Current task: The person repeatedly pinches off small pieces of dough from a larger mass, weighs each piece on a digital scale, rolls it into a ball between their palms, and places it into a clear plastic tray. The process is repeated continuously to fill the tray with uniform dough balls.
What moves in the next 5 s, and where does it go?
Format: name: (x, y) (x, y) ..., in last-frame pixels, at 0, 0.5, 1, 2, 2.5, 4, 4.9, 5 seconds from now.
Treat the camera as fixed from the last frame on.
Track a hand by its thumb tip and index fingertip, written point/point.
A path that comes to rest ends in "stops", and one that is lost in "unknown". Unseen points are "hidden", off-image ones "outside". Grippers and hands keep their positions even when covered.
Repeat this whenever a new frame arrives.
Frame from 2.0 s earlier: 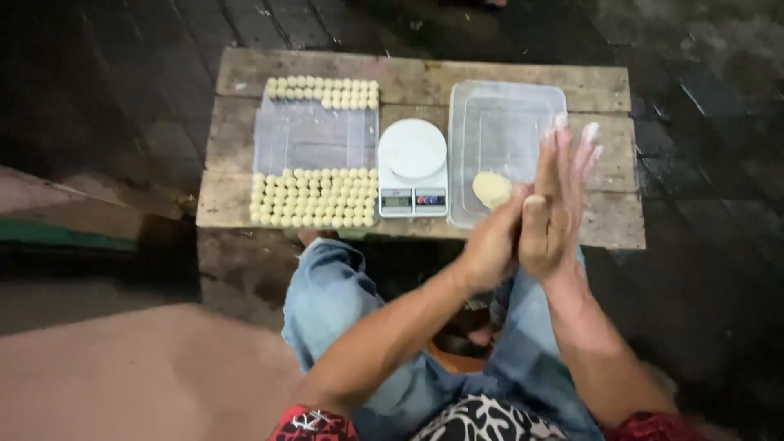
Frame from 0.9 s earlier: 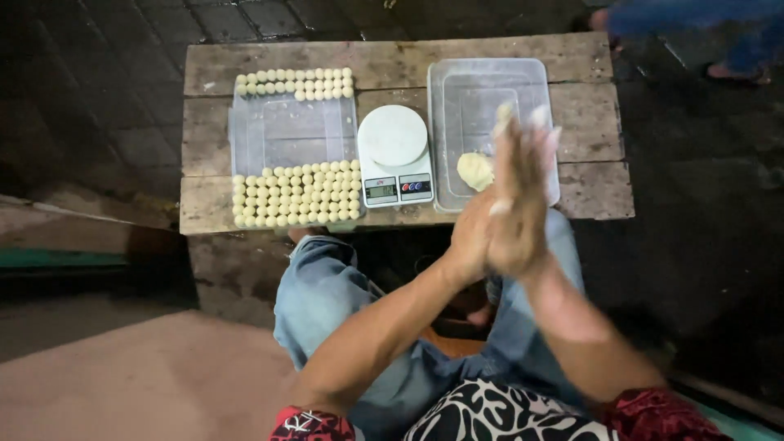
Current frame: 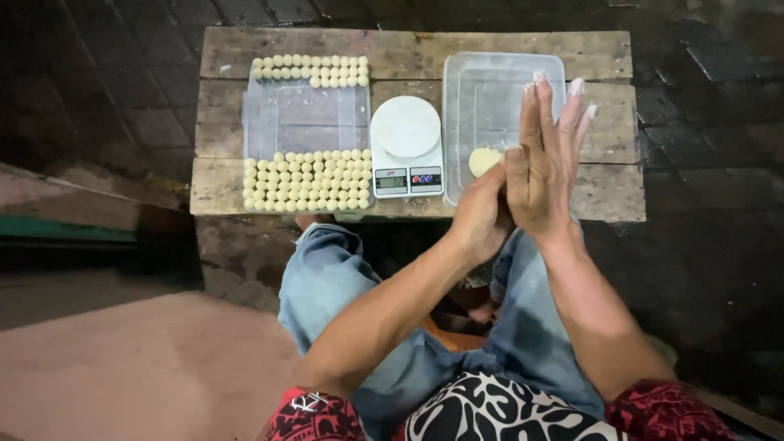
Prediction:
large dough lump: (485, 162) (485, 162) (485, 162) (485, 162) (485, 162) (497, 165) stops
left hand: (514, 161)/(525, 164) (439, 98)/(439, 90) (249, 144)/(246, 129) (265, 156)/(258, 151) (265, 148)/(268, 144) (484, 216)/(484, 205) stops
right hand: (517, 146)/(533, 94) (547, 199)/(578, 176) (555, 191)/(561, 181) (553, 188)/(557, 182) (543, 194)/(548, 193) (498, 169)/(504, 163) (510, 169)/(512, 163) (510, 169)/(514, 162)

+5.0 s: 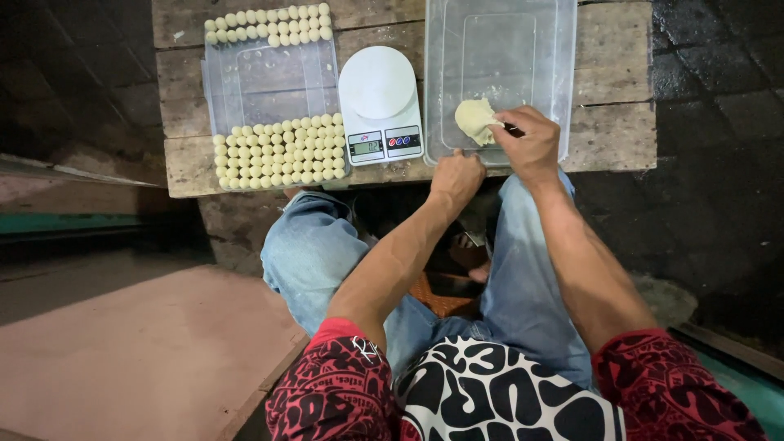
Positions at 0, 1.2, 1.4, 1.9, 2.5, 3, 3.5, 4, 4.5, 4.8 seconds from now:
small dough piece: hidden (508, 106) (484, 116) (429, 89) (401, 90) (381, 91) (381, 91) (381, 91) (385, 90) hidden
left hand: (473, 169)/(473, 166) (491, 128)/(476, 109) (499, 130)/(482, 103) (431, 97)/(421, 82) (374, 94)/(379, 88) (460, 101)/(461, 67) (464, 188)/(458, 200) (471, 206)/(466, 223) (441, 178)/(449, 188) (434, 153)/(437, 170)
right hand: (491, 124)/(494, 115) (519, 113)/(518, 97) (519, 117)/(519, 84) (519, 114)/(533, 93) (514, 110)/(519, 105) (511, 111)/(512, 108) (505, 110)/(507, 114) (481, 120)/(486, 119) (371, 101)/(387, 73) (381, 84)/(386, 81)

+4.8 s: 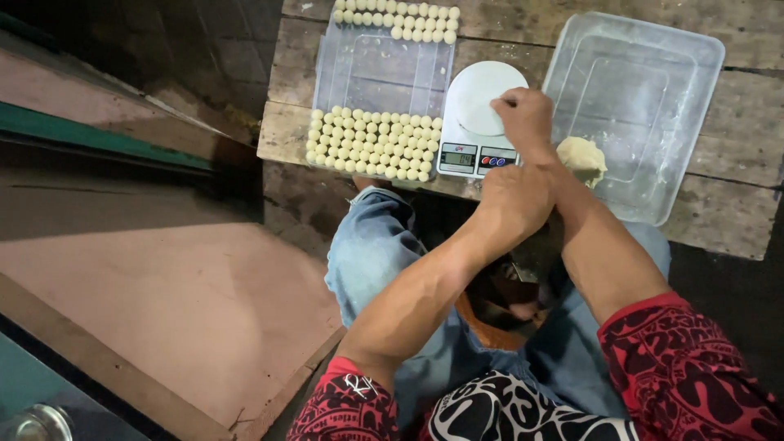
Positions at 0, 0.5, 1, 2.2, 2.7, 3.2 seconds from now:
left hand: (535, 184)/(532, 202) (562, 110)/(582, 114) (628, 135)/(652, 99) (618, 134)/(648, 103) (618, 196)/(635, 175) (613, 161)/(645, 167)
right hand: (491, 100)/(497, 98) (561, 173)/(588, 133) (660, 192)/(632, 144) (714, 202)/(696, 123) (641, 174)/(680, 100) (621, 186)/(671, 119)

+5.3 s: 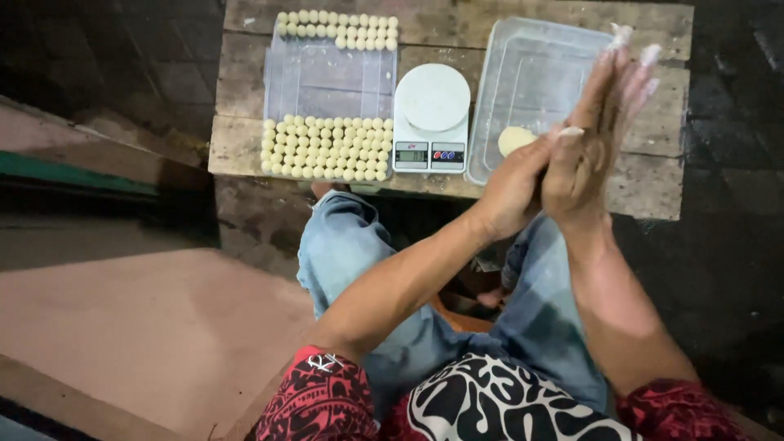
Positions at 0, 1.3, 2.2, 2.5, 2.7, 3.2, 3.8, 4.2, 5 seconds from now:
large dough lump: (516, 141) (516, 141) (516, 141) (516, 141) (516, 141) (516, 141) (521, 151) (527, 150) (534, 152)
left hand: (551, 134)/(573, 123) (258, 117)/(272, 106) (262, 120)/(272, 111) (392, 111)/(396, 90) (494, 173)/(482, 171) (499, 207)/(502, 188) (503, 206)/(515, 190) stops
right hand: (568, 142)/(607, 69) (590, 189)/(610, 171) (585, 189)/(594, 174) (544, 171)/(560, 154) (531, 174)/(549, 149) (527, 168)/(544, 145) (526, 157)/(531, 150) (541, 156)/(543, 146) (555, 150)/(563, 143)

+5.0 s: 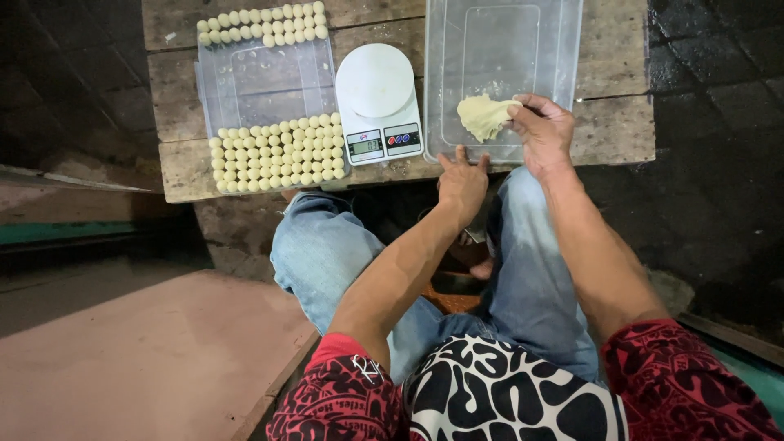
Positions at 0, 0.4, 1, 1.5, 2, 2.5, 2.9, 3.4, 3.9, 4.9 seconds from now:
small dough piece: hidden (528, 112) (489, 110) (476, 107) hidden hidden hidden (370, 91) (370, 91) hidden
left hand: (472, 177)/(484, 157) (472, 180)/(482, 156) (492, 121)/(478, 110) (473, 117)/(467, 109) (447, 101)/(445, 95) (377, 83)/(373, 83) (363, 43)/(347, 15) (477, 202)/(468, 197) (454, 180)/(456, 198) (398, 61)/(376, 57)
right hand: (509, 107)/(517, 98) (540, 107)/(542, 97) (539, 109)/(516, 86) (490, 135)/(501, 94) (499, 135)/(521, 93) (534, 118)/(534, 95) (538, 111)/(537, 98) (528, 110)/(529, 103) (425, 109)/(432, 98) (420, 86)/(419, 84)

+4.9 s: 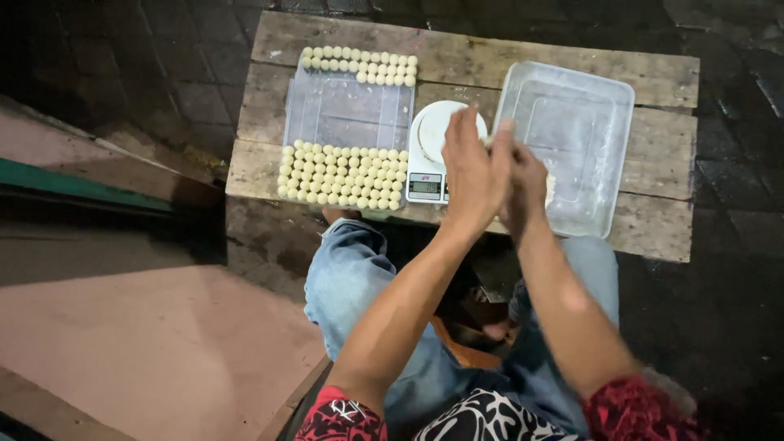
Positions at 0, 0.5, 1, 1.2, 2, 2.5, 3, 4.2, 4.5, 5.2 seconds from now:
left hand: (508, 124)/(478, 115) (546, 160)/(579, 167) (527, 164)/(570, 153) (582, 209)/(575, 190) (562, 180)/(578, 187) (544, 188)/(563, 150) (561, 186)/(575, 195) (550, 214)/(545, 214) (490, 143)/(488, 128) (277, 147)/(288, 130)
right hand: (497, 147)/(494, 145) (550, 178)/(559, 129) (499, 225)/(523, 174) (547, 199)/(572, 138) (581, 187)/(587, 145) (523, 224)/(546, 174) (555, 202)/(576, 153) (592, 196)/(621, 153) (596, 235)/(627, 214) (599, 236)/(615, 221)

